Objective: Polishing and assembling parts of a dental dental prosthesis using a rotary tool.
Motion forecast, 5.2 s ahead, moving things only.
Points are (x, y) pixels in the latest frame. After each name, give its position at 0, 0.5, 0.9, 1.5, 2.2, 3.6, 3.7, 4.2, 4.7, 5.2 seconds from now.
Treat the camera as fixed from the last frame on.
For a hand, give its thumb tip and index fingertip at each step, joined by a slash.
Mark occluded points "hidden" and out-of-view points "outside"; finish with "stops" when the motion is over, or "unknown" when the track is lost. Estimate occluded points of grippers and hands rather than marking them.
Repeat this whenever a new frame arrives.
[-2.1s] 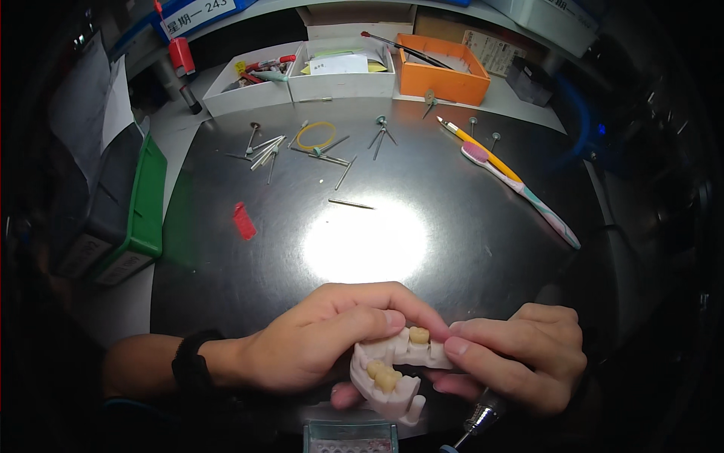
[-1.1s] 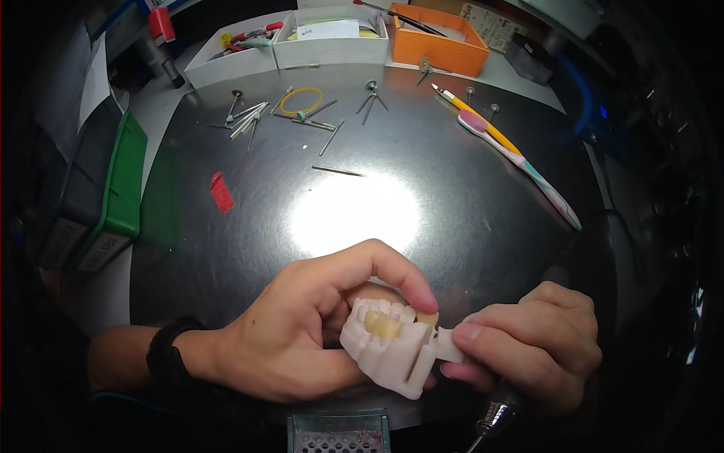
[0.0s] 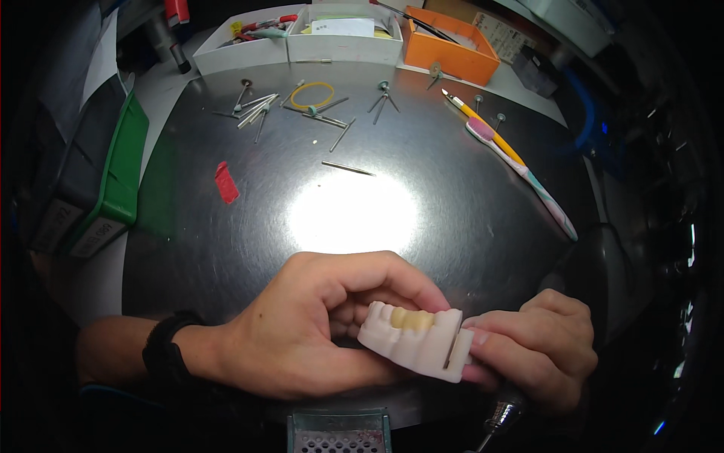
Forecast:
white dental arch model: (414, 340) (409, 353) (404, 351) (403, 343) (425, 357) (430, 320) (431, 323) (423, 335) stops
rotary handpiece with blue polishing wheel: (511, 401) (507, 406) (507, 409) (516, 400) (522, 386) (493, 373) (494, 376) (497, 384) (499, 391) (517, 386)
yellowish dental crown: hidden (436, 327) (437, 325) (439, 328) (414, 344) (448, 327) (448, 328) (444, 328) (443, 331) (449, 345)
yellowish dental crown: (419, 322) (415, 338) (400, 341) (372, 340) (431, 395) (433, 256) stops
left hand: (419, 389)/(441, 313) (416, 388)/(440, 320) (416, 383)/(440, 317) (417, 403)/(443, 322) (404, 355)/(438, 277) (421, 367)/(421, 322) (422, 369)/(429, 320) (419, 374)/(437, 315) (417, 374)/(437, 314) (420, 376)/(443, 320)
right hand: (444, 372)/(470, 342) (441, 375)/(465, 348) (438, 370)/(466, 347) (442, 369)/(474, 349) (453, 355)/(476, 346) (434, 347)/(461, 315) (435, 353)/(462, 317) (437, 363)/(465, 318) (430, 368)/(462, 323) (448, 356)/(465, 338)

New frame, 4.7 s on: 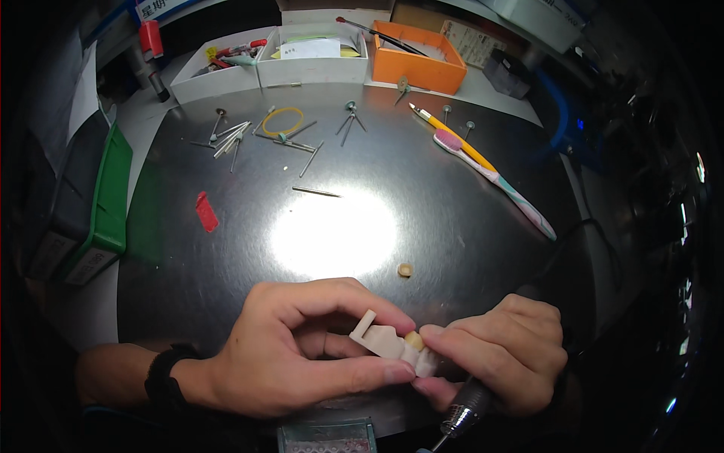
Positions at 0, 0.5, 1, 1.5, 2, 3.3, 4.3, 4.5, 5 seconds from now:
white dental arch model: (394, 345) (397, 348) (410, 331) (419, 328) stops
rotary handpiece with blue polishing wheel: (475, 396) (493, 391) (488, 384) (500, 383) (501, 385) (488, 335) (480, 338) stops
yellowish dental crown: (414, 341) (421, 354) (420, 353) (436, 351) (435, 357) (416, 361) stops
left hand: (391, 383)/(407, 325) (395, 384)/(413, 330) (395, 379)/(408, 342) (415, 372)/(431, 332) (412, 379)/(437, 339) (393, 364)/(426, 350) stops
right hand: (406, 376)/(432, 332) (423, 365)/(436, 347) (425, 364)/(426, 347) (426, 359)/(440, 337) (424, 368)/(443, 341) (412, 356)/(474, 330) (411, 358)/(477, 338) stops

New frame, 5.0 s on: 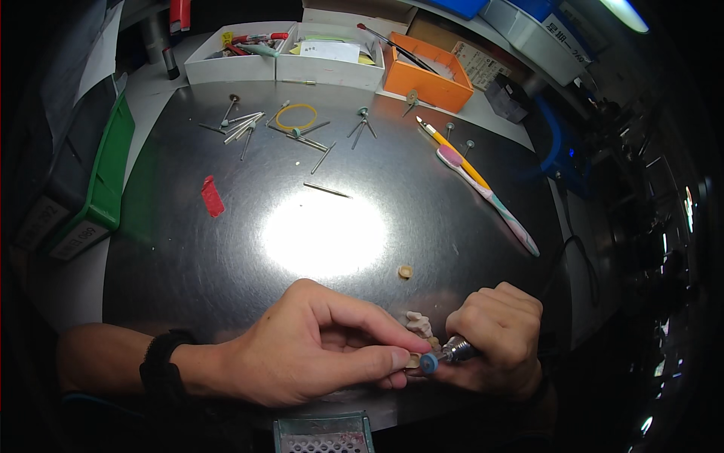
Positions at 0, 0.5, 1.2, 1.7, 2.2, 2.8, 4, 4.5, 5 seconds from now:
rotary handpiece with blue polishing wheel: (471, 344) (471, 344) (471, 343) (465, 351) (476, 339) (475, 340) (469, 348) (486, 337) (482, 339)
yellowish dental crown: (413, 361) (413, 362) (413, 361) (414, 358) (418, 347) (418, 348) (417, 355) (421, 363) (418, 352)
left hand: (393, 364)/(422, 350) (393, 364)/(422, 350) (394, 363)/(423, 346) (393, 362)/(424, 344) (401, 350)/(430, 331) (400, 352)/(428, 333) (397, 361)/(427, 342) (401, 371)/(430, 351) (400, 365)/(431, 338)

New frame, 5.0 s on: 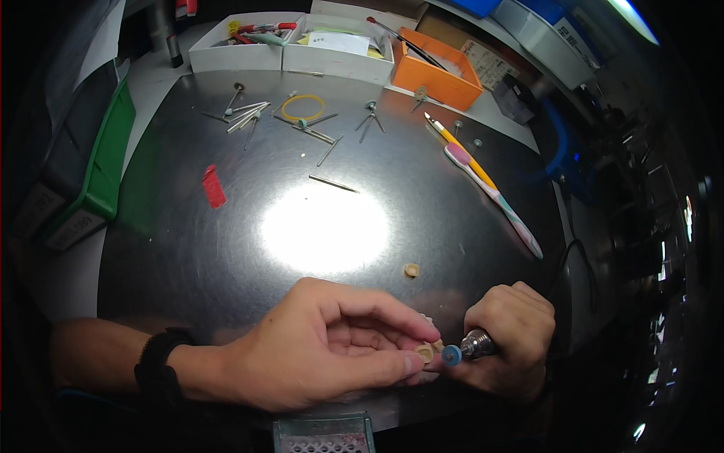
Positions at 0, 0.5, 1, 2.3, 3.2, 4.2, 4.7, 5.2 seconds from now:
right hand: (418, 352)/(476, 335) (415, 354)/(477, 340) (410, 358)/(471, 341) (415, 353)/(476, 337) (413, 350)/(476, 340) (410, 361)/(481, 341) stops

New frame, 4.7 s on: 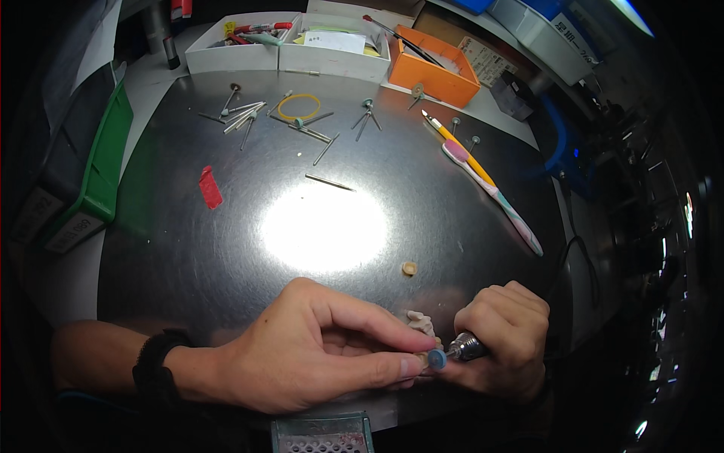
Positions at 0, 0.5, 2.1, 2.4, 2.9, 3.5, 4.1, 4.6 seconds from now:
white dental arch model: (421, 325) (421, 325) (421, 325) (421, 325) (421, 325) (421, 325) (421, 325) (427, 362)
rotary handpiece with blue polishing wheel: (476, 343) (478, 340) (486, 341) (484, 341) (476, 341) (472, 349) (500, 263) (509, 264)
yellowish dental crown: (423, 361) (422, 360) (422, 355) (421, 357) (418, 357) (416, 354) (381, 356) hidden
left hand: (405, 374)/(430, 346) (407, 373)/(423, 343) (405, 374)/(434, 343) (406, 376)/(438, 343) (403, 369)/(432, 346) (398, 366)/(427, 338) (370, 372)/(371, 345) (385, 390)/(392, 375)
right hand: (407, 363)/(476, 341) (411, 360)/(479, 340) (415, 356)/(480, 334) (411, 358)/(479, 336) (408, 360)/(466, 333) (414, 358)/(470, 337) (473, 262)/(488, 242) (406, 385)/(410, 320)

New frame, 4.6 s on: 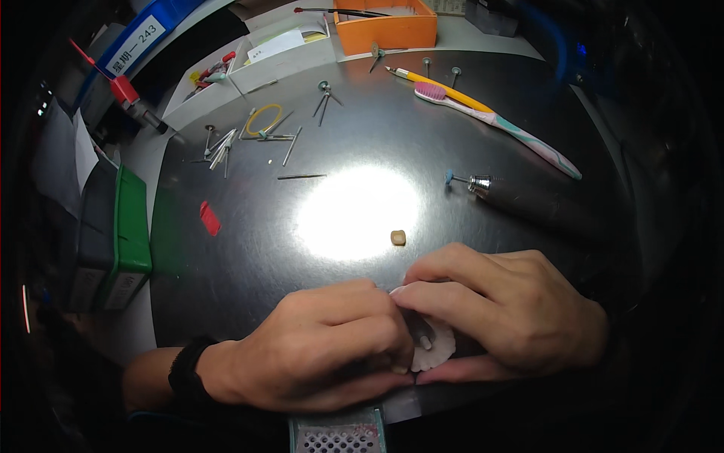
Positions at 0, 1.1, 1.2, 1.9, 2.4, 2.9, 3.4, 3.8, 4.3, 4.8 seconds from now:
white dental arch model: (432, 343) (423, 349) (415, 346) (396, 360) (384, 351) (368, 320) (364, 311) (358, 332) (367, 330) (363, 340)
yellowish dental crown: hidden (397, 365) (385, 353) (382, 350) (369, 337) (357, 305) (368, 289) hidden hidden hidden
yellowish dental crown: (398, 238) (398, 238) (398, 238) (398, 238) (398, 238) (398, 238) (409, 329) (426, 315) (419, 312) (413, 328)
left hand: (398, 375)/(394, 360) (382, 373)/(390, 349) (372, 363)/(386, 341) (355, 354)/(381, 336) (348, 340)/(379, 318) (365, 369)/(375, 343) (365, 360)/(368, 331) (368, 359)/(379, 314) (375, 365)/(387, 299) (384, 372)/(387, 307)
right hand: (426, 368)/(405, 296) (429, 368)/(407, 291) (435, 366)/(416, 294) (433, 369)/(429, 323) (433, 353)/(434, 315) (440, 285)/(440, 245) (422, 332)/(399, 308) (431, 329)/(409, 299) (423, 329)/(425, 300) (421, 337)/(428, 324)

